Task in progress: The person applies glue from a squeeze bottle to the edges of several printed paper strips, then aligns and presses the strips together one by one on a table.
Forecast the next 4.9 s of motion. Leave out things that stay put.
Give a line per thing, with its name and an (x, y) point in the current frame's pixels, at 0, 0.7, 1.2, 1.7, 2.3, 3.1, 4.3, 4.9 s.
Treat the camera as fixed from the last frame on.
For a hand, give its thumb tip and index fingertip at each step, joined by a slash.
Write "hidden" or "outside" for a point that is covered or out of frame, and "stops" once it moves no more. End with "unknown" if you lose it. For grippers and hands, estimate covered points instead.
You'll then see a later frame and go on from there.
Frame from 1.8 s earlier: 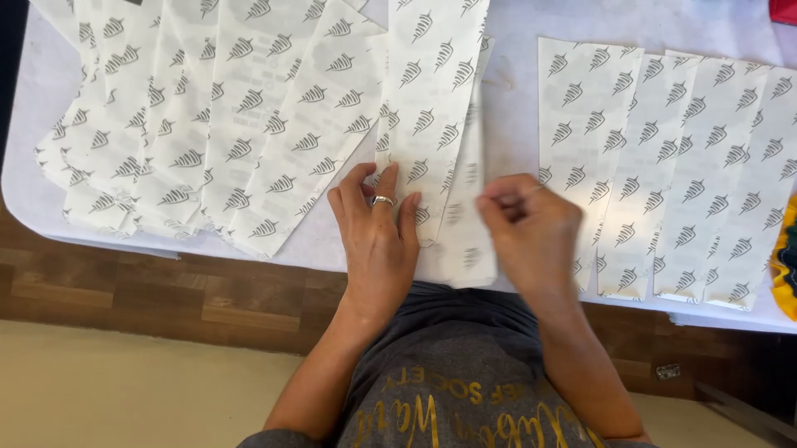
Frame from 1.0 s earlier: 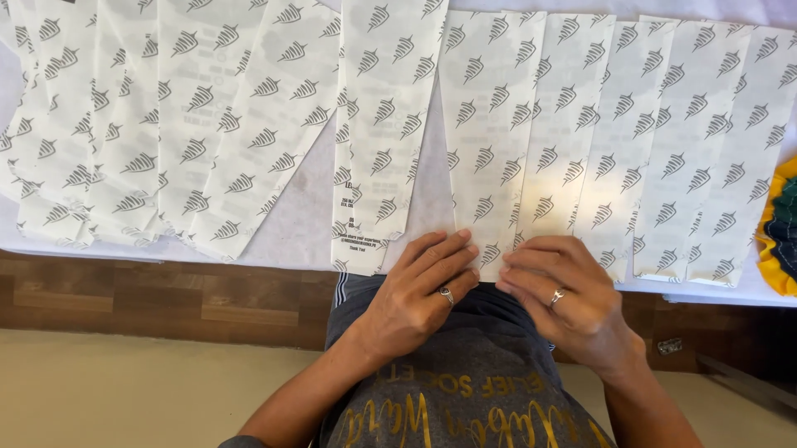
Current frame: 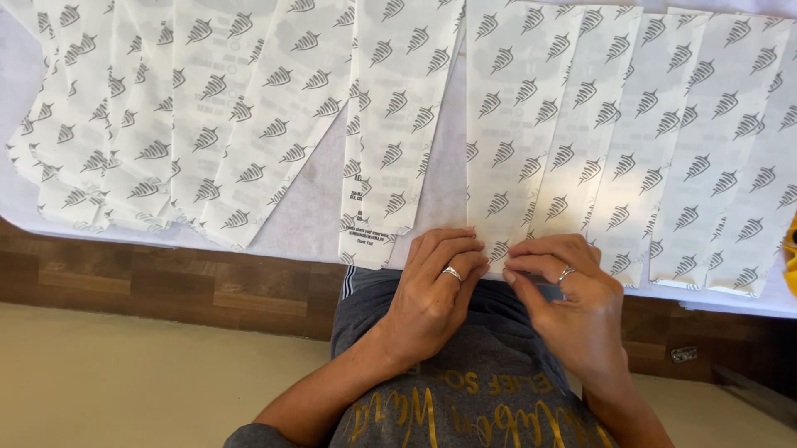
printed white paper strip: (398, 106) (394, 95) (372, 86) (467, 98) (439, 127) (454, 130) stops
printed white paper strip: (354, 162) (356, 165) (425, 100) (403, 135) (313, 76) (338, 105) (338, 105) (346, 117)
left hand: (486, 261)/(482, 259) (377, 220)/(325, 179) (382, 221)/(335, 177) (425, 223)/(361, 186) (300, 159)/(308, 128) (421, 270)/(429, 262) (351, 218)/(358, 217) (341, 202)/(325, 185)
right hand: (506, 265)/(507, 268) (393, 227)/(420, 194) (399, 209)/(414, 167) (479, 219)/(501, 196) (480, 239)/(495, 221) (467, 240)/(466, 234) (455, 255)/(451, 253) (453, 256)/(446, 255)

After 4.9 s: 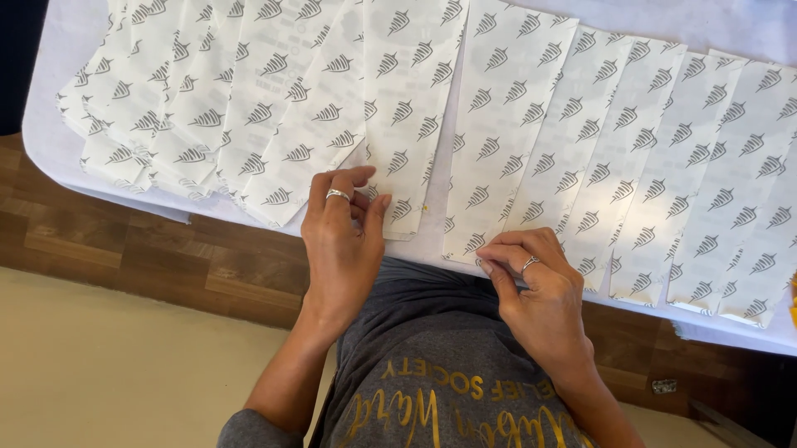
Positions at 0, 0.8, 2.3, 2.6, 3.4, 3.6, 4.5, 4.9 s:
printed white paper strip: (408, 112) (420, 131) (420, 129) (422, 131) (423, 121) (425, 121) stops
printed white paper strip: (318, 106) (318, 106) (318, 106) (318, 106) (320, 97) (339, 109) (335, 113) (335, 117)
left hand: (383, 194)/(370, 176) (396, 209)/(391, 199) (397, 238)/(387, 241) (403, 236)/(388, 237) (311, 171)/(260, 140) (316, 173)/(294, 144) (337, 243)/(332, 231) (333, 228)/(327, 231)
right hand: (484, 259)/(479, 257) (414, 255)/(420, 244) (410, 236)/(417, 248) (412, 236)/(420, 244) (425, 242)/(422, 247) (426, 242)/(422, 247) (346, 238)/(351, 237) (346, 228)/(353, 236)

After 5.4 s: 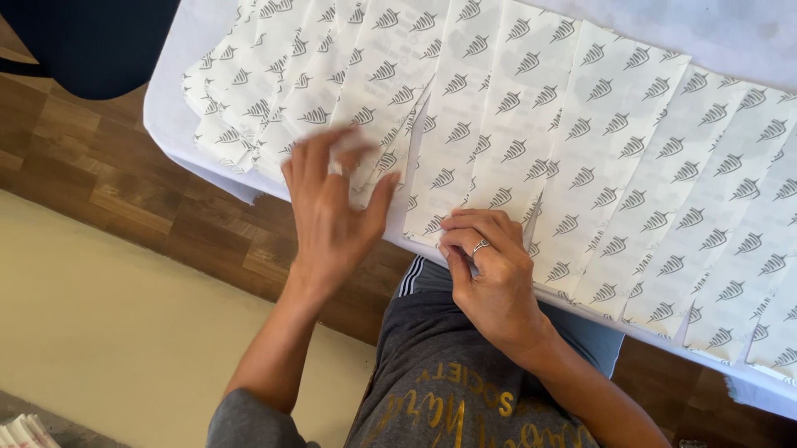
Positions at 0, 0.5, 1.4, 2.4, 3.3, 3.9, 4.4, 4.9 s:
printed white paper strip: hidden hidden (300, 2) (389, 52) (412, 103) (409, 101) (412, 102) (415, 96)
pile of printed paper strips: (305, 87) (303, 59) (261, 39) (247, 76) stops
left hand: (390, 164)/(368, 161) (390, 100)/(349, 31) (300, 55)/(275, 21) (359, 60)/(327, 27) (379, 171)/(345, 191) (361, 213)/(358, 215) (367, 210)/(355, 212) (338, 186)/(348, 177)
right hand: (443, 237)/(444, 245) (449, 238)/(450, 246) (451, 239)/(451, 244) (452, 238)/(451, 245) (373, 228)/(384, 219) (376, 225)/(383, 226) (380, 211)/(387, 223) (392, 214)/(394, 224)

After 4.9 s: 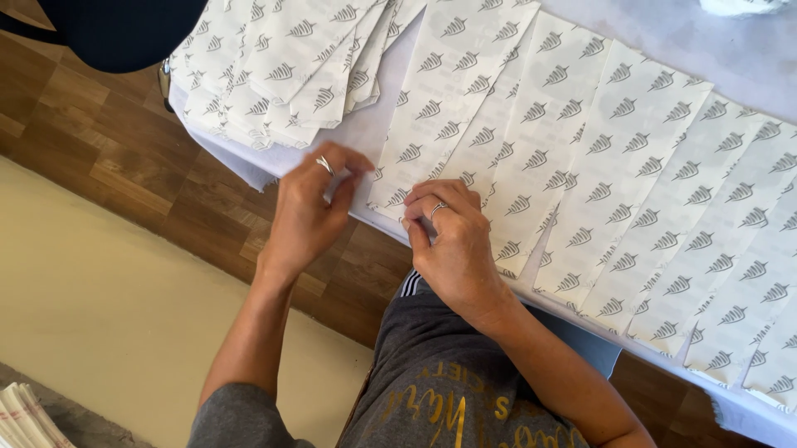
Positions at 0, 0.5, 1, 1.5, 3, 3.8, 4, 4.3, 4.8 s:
printed white paper strip: hidden hidden (331, 13) (405, 38) (390, 96) (383, 88) stops
pile of printed paper strips: (280, 65) (286, 57) (273, 51) (257, 79) stops
left hand: (358, 181)/(369, 173) (373, 59)/outside (345, 14)/outside (378, 105)/(383, 133) (325, 158)/(311, 141) (331, 161)/(316, 160) (331, 167)/(319, 168) (320, 173)/(312, 167) (333, 168)/(320, 179)
right hand: (408, 213)/(410, 223) (416, 213)/(415, 222) (417, 213)/(413, 222) (414, 212)/(411, 219) (347, 201)/(351, 184) (338, 204)/(348, 196) (336, 201)/(344, 201) stops

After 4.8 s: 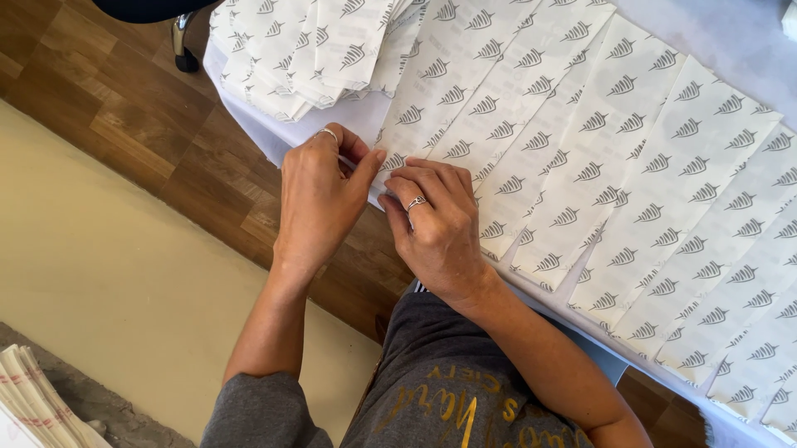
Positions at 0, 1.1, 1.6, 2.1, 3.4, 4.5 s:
left hand: (378, 152)/(363, 162) (365, 172)/(365, 168) (368, 165)/(367, 164) (382, 176)/(358, 160) (611, 240)/(613, 236) outside
right hand: (380, 188)/(388, 183) (378, 186)/(387, 187) (388, 175)/(392, 184) (393, 176)/(402, 190) outside outside

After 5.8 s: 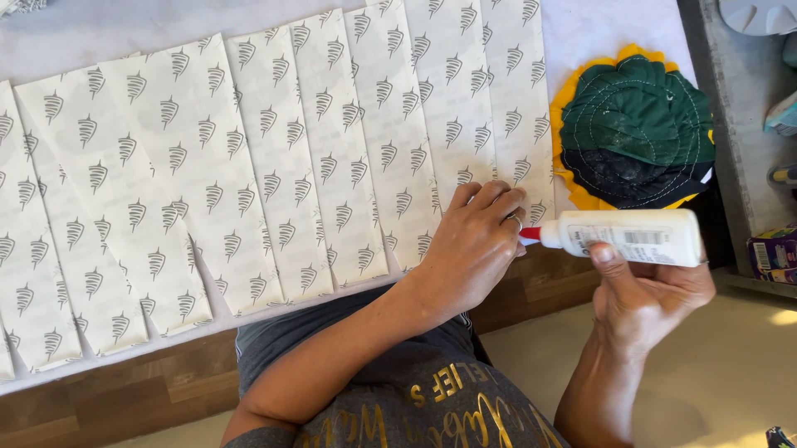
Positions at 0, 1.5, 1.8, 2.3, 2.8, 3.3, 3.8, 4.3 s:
white glue bottle with red tip: (620, 236) (645, 238) (618, 234) (675, 235) (577, 239) (607, 240) (563, 237) (570, 236)
left hand: (517, 250)/(512, 221) (499, 233)/(511, 222) (496, 236)/(512, 219) (474, 211)/(484, 206) (471, 264)/(462, 232) (476, 244)/(462, 233) (442, 232)/(465, 222) (396, 246)/(407, 253)
right hand: (598, 244)/(634, 224) (620, 245)/(653, 234) (600, 244)/(633, 221) (648, 240)/(699, 213) (556, 252)/(594, 228) (586, 250)/(621, 226) (546, 250)/(581, 222) (551, 250)/(589, 221)

